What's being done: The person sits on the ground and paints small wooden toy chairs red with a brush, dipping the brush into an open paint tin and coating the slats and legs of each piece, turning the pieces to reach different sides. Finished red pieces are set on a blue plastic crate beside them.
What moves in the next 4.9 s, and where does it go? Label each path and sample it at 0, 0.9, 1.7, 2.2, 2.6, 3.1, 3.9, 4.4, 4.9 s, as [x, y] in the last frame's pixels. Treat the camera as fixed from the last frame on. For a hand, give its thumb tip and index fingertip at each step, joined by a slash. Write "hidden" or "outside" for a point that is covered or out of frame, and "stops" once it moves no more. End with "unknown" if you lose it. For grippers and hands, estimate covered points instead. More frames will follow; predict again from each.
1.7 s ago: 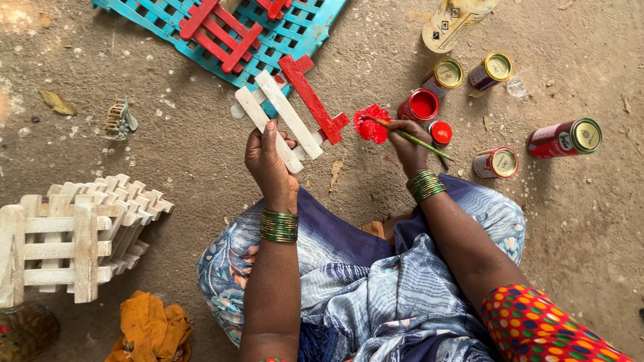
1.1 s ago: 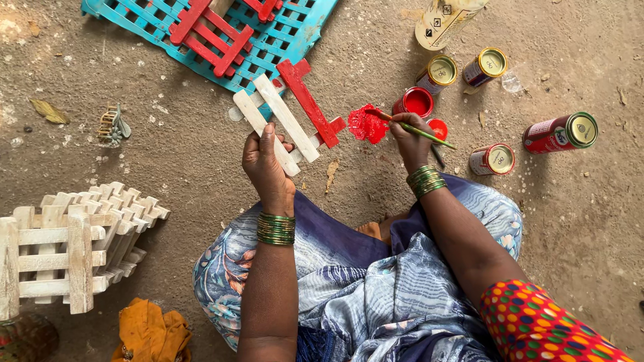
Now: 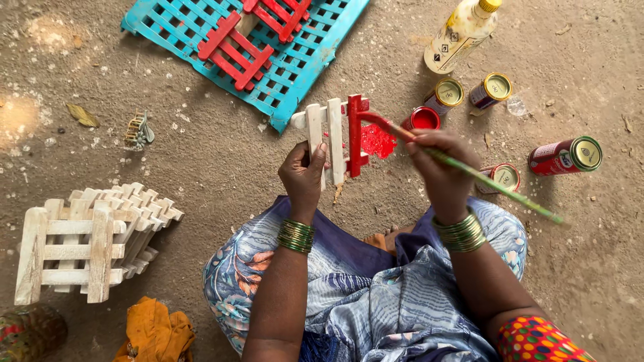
red and white wooden toy chair piece: [335, 139] [338, 138] [337, 138] [340, 132] [336, 136] [338, 142] [281, 122] stops
long green-handled paintbrush: [453, 163] [403, 166] [409, 166] [519, 168] [523, 183] [527, 201] [443, 153] [425, 151] [483, 142]
left hand: [323, 146]/[323, 143] [327, 146]/[328, 143] [325, 147]/[323, 141] [323, 154]/[321, 147] [320, 161]/[319, 152] [320, 165]/[320, 159] [272, 152]/[271, 146] stops
right hand: [410, 145]/[421, 138] [370, 139]/[376, 133] [375, 142]/[382, 137] [463, 143]/[484, 134] [465, 159]/[480, 150] [455, 159]/[470, 153] [417, 144]/[419, 140] [403, 141]/[408, 138] [458, 129]/[461, 126]

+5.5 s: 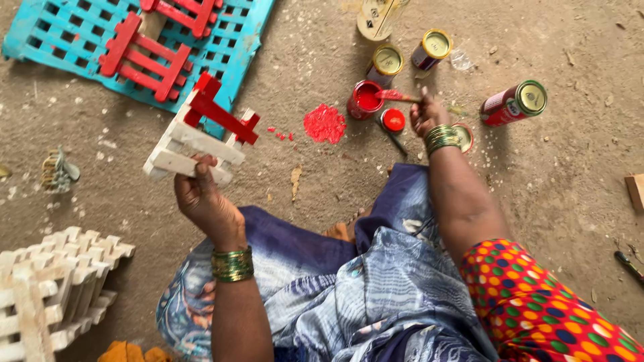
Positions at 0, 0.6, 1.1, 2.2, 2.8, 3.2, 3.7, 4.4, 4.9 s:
red and white wooden toy chair piece: [201, 131] [209, 127] [205, 130] [173, 191] [340, 68] [483, 40] [487, 46] [439, 60] [332, 86]
orange cloth rag: [133, 353] [133, 353] [133, 353] [133, 353] outside [111, 331] [296, 135] [299, 135] [318, 133]
left hand: [203, 164]/[200, 162] [208, 157]/[204, 155] [206, 162]/[205, 158] [175, 246]/[172, 227] [155, 333]/outside [127, 340]/[88, 353] [317, 145]/[286, 114] [332, 162]/[326, 147] [312, 154]/[311, 136]
right hand: [422, 74]/[414, 92] [439, 80]/[429, 103] [363, 117]/[339, 83] [231, 213]/[214, 204] [369, 119]/[344, 118] [515, 85]/[477, 70] [510, 95]/[479, 81] [467, 99]/[440, 96] [364, 118]/[341, 120]

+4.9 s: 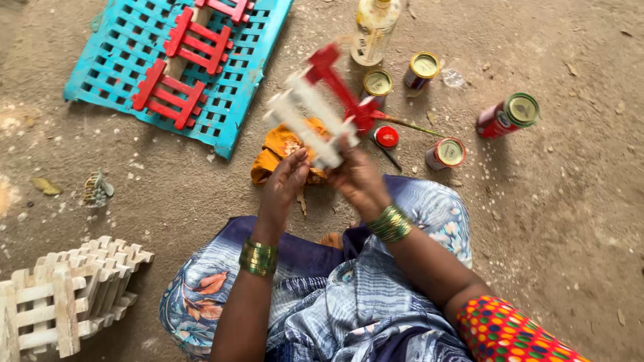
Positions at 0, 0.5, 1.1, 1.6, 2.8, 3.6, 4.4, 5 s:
red and white wooden toy chair piece: [320, 109] [262, 150] [227, 88] [244, 125] [279, 124] [279, 125] [262, 124] [261, 125]
long green-handled paintbrush: [406, 124] [406, 124] [406, 124] [406, 124] [408, 125] [420, 118] [365, 207] [337, 211]
left hand: [302, 169]/[304, 153] [281, 180]/[277, 165] [266, 134]/[261, 116] [265, 148]/[262, 137] [293, 154]/[295, 147] [285, 149]/[286, 144] [255, 148]/[266, 144] [255, 148]/[263, 144]
right hand: [350, 135]/[331, 138] [315, 194]/[309, 185] [412, 116]/[411, 110] [405, 110]/[396, 126] [407, 108]/[405, 119] [420, 107]/[414, 109] [342, 190]/[352, 181] [320, 188]/[321, 182]

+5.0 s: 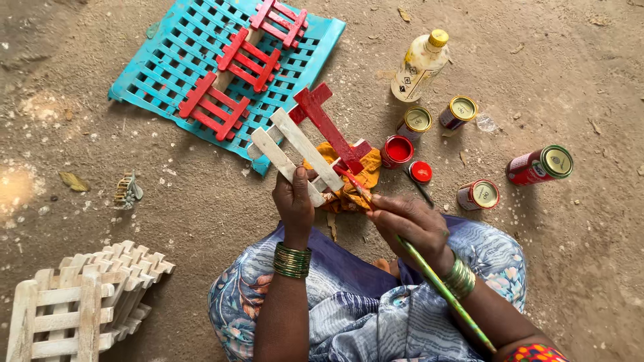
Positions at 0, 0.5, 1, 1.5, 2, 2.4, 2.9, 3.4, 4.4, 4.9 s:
red and white wooden toy chair piece: [308, 147] [316, 151] [317, 151] [344, 158] [331, 157] [339, 165] [341, 172] [335, 170] [316, 153] [315, 151]
long green-handled paintbrush: [408, 246] [420, 249] [439, 260] [430, 257] [487, 259] [495, 234] [477, 228] [502, 225] [468, 249] [412, 263]
left hand: [300, 169]/[306, 165] [307, 172]/[312, 171] [311, 174]/[312, 173] [339, 187]/[323, 194] [325, 185]/[320, 179] [331, 193]/[327, 181] [333, 198]/[329, 185] [328, 195]/[325, 186] [306, 179]/[314, 177] [290, 173]/[306, 172]
right hand: [371, 218]/[377, 212] [381, 217]/[384, 213] [388, 223]/[397, 220] [389, 218]/[396, 215] [428, 225]/[440, 220] [428, 199]/[436, 195] [418, 200]/[425, 196] [433, 192]/[442, 187] [409, 215]/[423, 211] [371, 223]/[376, 220]

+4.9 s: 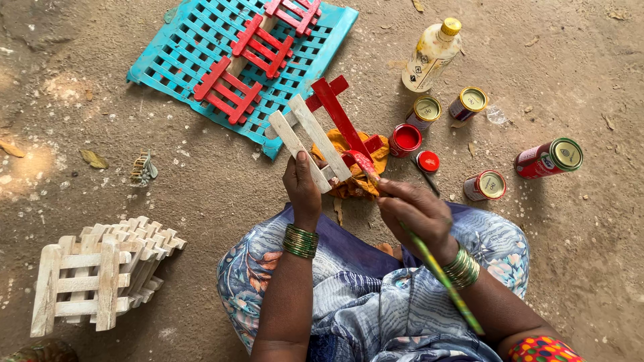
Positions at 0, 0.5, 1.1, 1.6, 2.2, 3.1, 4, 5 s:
red and white wooden toy chair piece: [324, 136] [318, 132] [316, 131] [308, 131] [314, 138] [300, 132] [316, 135] [328, 139]
long green-handled paintbrush: [415, 239] [429, 250] [420, 258] [414, 258] [422, 250] [437, 150] [513, 159] [440, 238]
left hand: [300, 156]/[315, 156] [294, 154]/[302, 147] [287, 154]/[299, 145] [279, 158]/[294, 158] [279, 161]/[298, 161] [287, 155]/[290, 151] [291, 156]/[297, 144] [331, 171]/[323, 160]
right hand: [377, 203]/[382, 200] [381, 219]/[387, 213] [377, 224]/[386, 220] [367, 220]/[371, 214] [375, 214]/[381, 207] [419, 145]/[423, 142] [484, 145]/[489, 147] [392, 201]/[400, 196]

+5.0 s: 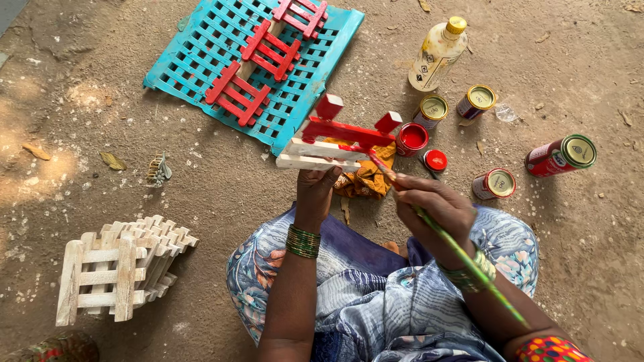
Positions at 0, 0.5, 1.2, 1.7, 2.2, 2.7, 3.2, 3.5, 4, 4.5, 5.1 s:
red and white wooden toy chair piece: [334, 139] [337, 145] [328, 144] [337, 143] [346, 145] [340, 143] [349, 146] [345, 146] [343, 139] [338, 153] [349, 157]
long green-handled paintbrush: [443, 234] [446, 243] [449, 234] [469, 246] [435, 238] [458, 243] [451, 249] [428, 237] [462, 215] [445, 214] [453, 213]
left hand: [337, 171]/[330, 160] [337, 172]/[331, 158] [328, 170]/[319, 154] [335, 170]/[325, 153] [341, 170]/[333, 157] [338, 171]/[329, 157] [343, 172]/[338, 160] [340, 172]/[334, 160] [315, 155]/[324, 147] [310, 154]/[321, 158] [319, 154]/[326, 166]
right hand: [395, 198]/[402, 193] [392, 204]/[399, 198] [405, 199]/[412, 194] [413, 204]/[423, 202] [379, 205]/[388, 198] [399, 205]/[409, 201] [387, 207]/[397, 202] [377, 205]/[384, 199] [423, 184]/[436, 186] [409, 182]/[418, 181] [418, 178]/[425, 177]

